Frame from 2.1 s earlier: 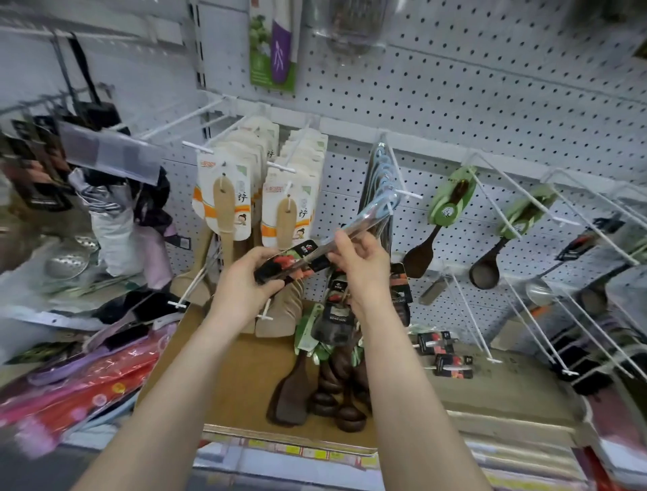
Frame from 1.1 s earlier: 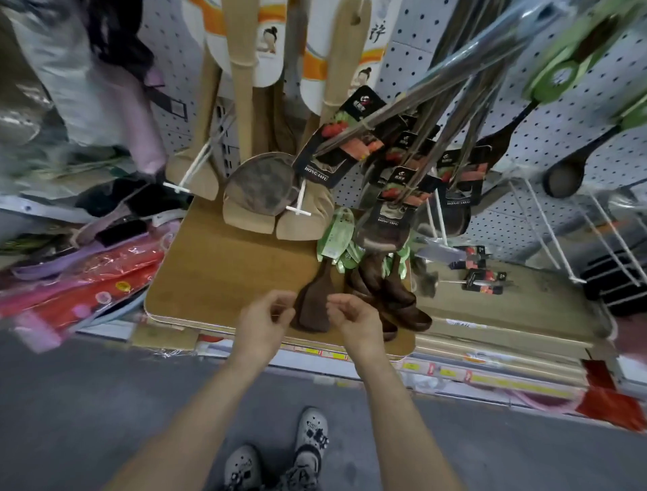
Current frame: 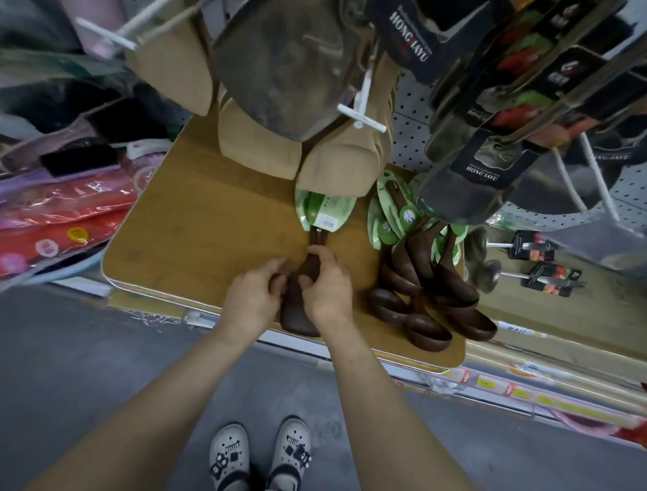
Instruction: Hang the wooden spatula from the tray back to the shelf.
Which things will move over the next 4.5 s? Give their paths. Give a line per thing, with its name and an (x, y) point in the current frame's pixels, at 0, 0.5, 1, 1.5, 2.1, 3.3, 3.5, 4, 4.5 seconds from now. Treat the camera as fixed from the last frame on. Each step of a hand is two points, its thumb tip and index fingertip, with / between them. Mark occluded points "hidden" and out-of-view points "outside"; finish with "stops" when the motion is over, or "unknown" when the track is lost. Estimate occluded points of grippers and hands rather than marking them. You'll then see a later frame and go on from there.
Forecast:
dark wooden spatula with green label: (315, 248) (268, 271) (269, 274) (289, 321) outside outside outside outside outside
dark wooden spatula with green label: (306, 253) (275, 278) (259, 275) (277, 318) (421, 461) outside outside outside outside
left hand: (280, 278)/(287, 258) (263, 271)/(265, 265) (261, 277)/(277, 270) (277, 331)/(283, 320) outside/(434, 472) outside outside outside outside
right hand: (304, 280)/(308, 250) (279, 271)/(275, 258) (271, 274)/(275, 268) (286, 324)/(291, 321) outside outside outside outside outside

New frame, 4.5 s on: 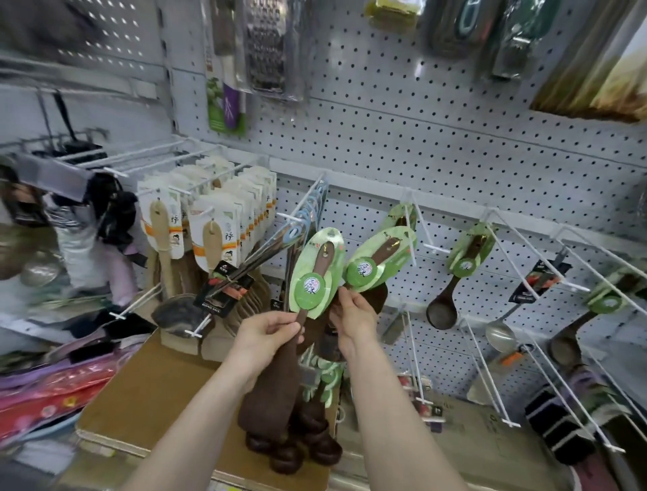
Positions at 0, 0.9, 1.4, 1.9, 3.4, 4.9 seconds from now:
dark wooden spatula with green label: (349, 286) (331, 312) stops
dark wooden spatula with green label: (298, 324) (372, 361) (384, 359) (387, 326) (337, 365) (337, 365)
left hand: (295, 329)/(301, 321) (369, 373)/(371, 364) (381, 370)/(383, 362) (384, 340)/(385, 335) (253, 463)/(260, 450) (253, 441)/(253, 422)
right hand: (339, 291)/(334, 289) (399, 329)/(390, 330) (414, 324)/(405, 325) (409, 303)/(402, 305) (301, 458)/(298, 449) (281, 456)/(270, 435)

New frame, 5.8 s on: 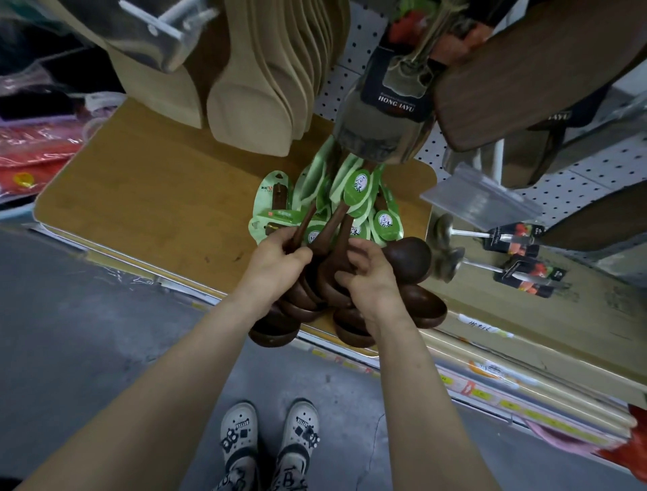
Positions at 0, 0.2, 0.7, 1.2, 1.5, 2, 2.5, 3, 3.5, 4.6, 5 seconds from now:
dark wooden spoon with green label: hidden hidden hidden hidden (397, 256) (394, 259) (411, 264) (421, 278) (439, 330) outside hidden
dark wooden spoon with green label: (344, 233) (350, 234) (351, 244) (351, 240) (360, 239) (382, 265) (394, 278) (402, 289) (410, 347) outside outside
dark wooden spoon with green label: (332, 225) (332, 216) (325, 220) (327, 218) (335, 213) (347, 236) (348, 253) (336, 277) (338, 322) (375, 467) outside
dark wooden spoon with green label: (300, 231) (295, 221) (291, 230) (293, 230) (300, 225) (309, 250) (309, 264) (297, 276) (291, 326) (333, 485) outside
left hand: (305, 251)/(312, 234) (296, 244)/(305, 224) (291, 270)/(295, 225) (306, 262)/(295, 218) (310, 262)/(304, 215) (319, 288)/(311, 241) (316, 313)/(316, 261) (293, 332)/(305, 279) (296, 388)/(303, 333) outside outside
right hand: (339, 278)/(347, 244) (352, 279)/(356, 236) (357, 267)/(359, 246) (347, 249)/(361, 239) (354, 246)/(365, 235) (381, 272)/(387, 271) (397, 275)/(404, 275) (406, 286)/(407, 287) (411, 361)/(404, 353) outside unknown

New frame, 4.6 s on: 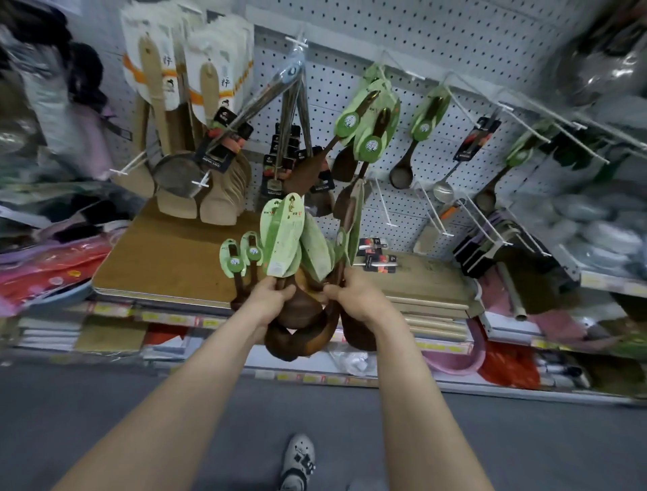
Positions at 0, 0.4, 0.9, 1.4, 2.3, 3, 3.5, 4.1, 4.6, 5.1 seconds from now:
dark wooden spoon with green label: (347, 268) (421, 275) (553, 287) (588, 277) (517, 228) (511, 187) (506, 185) (494, 177) (461, 156) (472, 148)
dark wooden spoon with green label: (326, 283) (391, 277) (508, 278) (536, 282) (473, 242) (457, 216) (458, 202) (450, 198) (446, 183) (451, 192)
dark wooden spoon with green label: (285, 275) (322, 271) (426, 270) (445, 263) (409, 233) (400, 207) (397, 199) (391, 199) (388, 191) (394, 196)
dark wooden spoon with green label: (273, 275) (310, 265) (418, 261) (438, 255) (402, 226) (393, 200) (392, 193) (386, 192) (383, 185) (389, 191)
left hand: (293, 289)/(296, 282) (330, 283)/(330, 277) (454, 277)/(444, 274) (466, 273)/(454, 264) (432, 242)/(419, 234) (420, 217)/(413, 204) (419, 207)/(408, 195) (412, 208)/(402, 196) (408, 199)/(398, 187) (409, 201)/(403, 192)
right hand: (326, 287)/(325, 286) (381, 289)/(376, 283) (463, 286)/(465, 284) (480, 291)/(490, 292) (460, 232)/(448, 249) (462, 197)/(451, 216) (444, 214)/(448, 221) (437, 206)/(442, 211) (416, 181)/(410, 179) (423, 223)/(412, 212)

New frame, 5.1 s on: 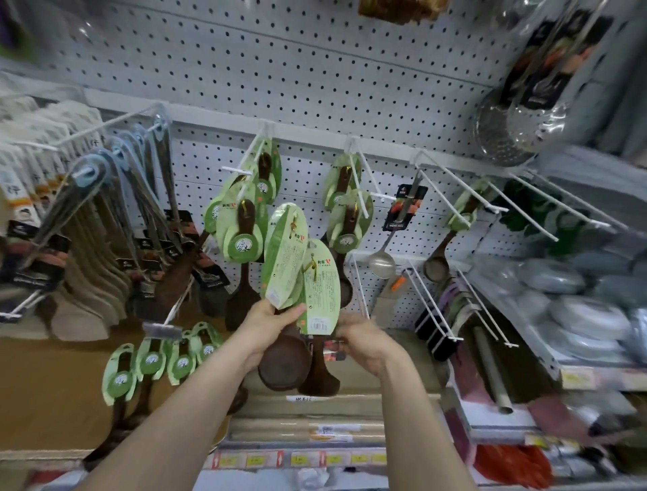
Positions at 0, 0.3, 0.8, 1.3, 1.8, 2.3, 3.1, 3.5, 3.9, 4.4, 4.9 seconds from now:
dark wooden spoon with green label: (319, 324) (317, 338) (340, 345) (351, 318) (350, 272) (367, 231) (361, 232) stops
dark wooden spoon with green label: (286, 302) (284, 313) (279, 313) (266, 322) (278, 305) (305, 275) (293, 323) (327, 329) (336, 334) (349, 304) (343, 263)
dark wooden spoon with green label: (278, 296) (279, 302) (277, 299) (266, 308) (274, 298) (294, 280) (280, 310) (287, 322) (284, 321) (292, 315) (297, 294)
left hand: (303, 309)/(301, 293) (302, 316)/(306, 301) (302, 312)/(308, 306) (289, 321)/(293, 310) (296, 310)/(299, 301) (308, 291)/(315, 288) (307, 318)/(302, 309) (318, 324)/(314, 316) (306, 321)/(305, 311) (315, 314)/(309, 304) (300, 309)/(305, 316)
right hand: (327, 334)/(310, 323) (315, 369)/(312, 368) (325, 356)/(328, 349) (337, 322)/(351, 331) (340, 276)/(351, 286) (363, 249)/(371, 243) (298, 343)/(295, 330) (319, 337)/(322, 336) (331, 337)/(334, 334) (342, 312)/(342, 312) (339, 275)/(342, 273)

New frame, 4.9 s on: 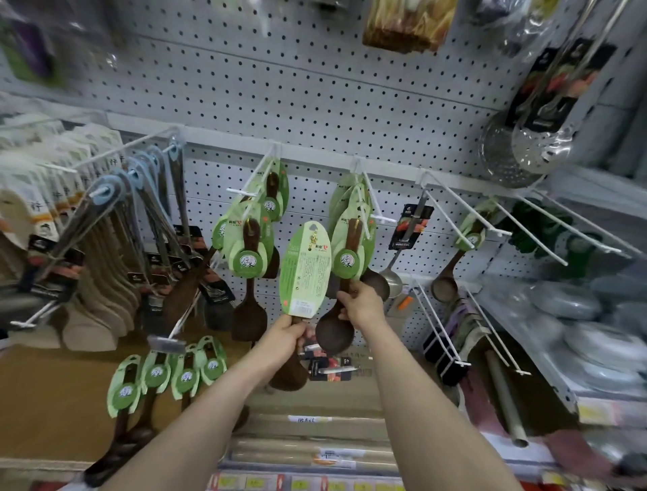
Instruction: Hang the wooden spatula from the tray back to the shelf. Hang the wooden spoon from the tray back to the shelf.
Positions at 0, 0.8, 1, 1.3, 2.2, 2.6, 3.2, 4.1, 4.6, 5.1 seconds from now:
dark wooden spoon with green label: (345, 281) (347, 246) (347, 246) (347, 246) (347, 246) (347, 246) (347, 246) hidden hidden hidden
dark wooden spoon with green label: (298, 312) (309, 322) (319, 332) (332, 334) (341, 303) (348, 303) (348, 303) (348, 303) hidden hidden
dark wooden spoon with green label: (219, 378) (219, 378) (219, 378) (219, 378) (219, 378) (219, 378) (219, 378) (219, 378) (213, 389) (201, 389)
left hand: (301, 326)/(306, 334) (324, 330)/(328, 325) (318, 346)/(324, 331) (327, 344)/(334, 341) (338, 312)/(342, 306) (321, 319)/(325, 307) (223, 366)/(229, 355) (101, 439)/(100, 422) (119, 425)/(116, 423) (154, 414)/(121, 411)
right hand: (342, 294)/(346, 291) (311, 352)/(317, 347) (326, 354)/(321, 343) (334, 357)/(329, 349) (342, 323)/(334, 318) (351, 333)/(348, 325) (271, 389)/(264, 381) (206, 422)/(207, 408) (208, 400)/(224, 401) (173, 414)/(215, 399)

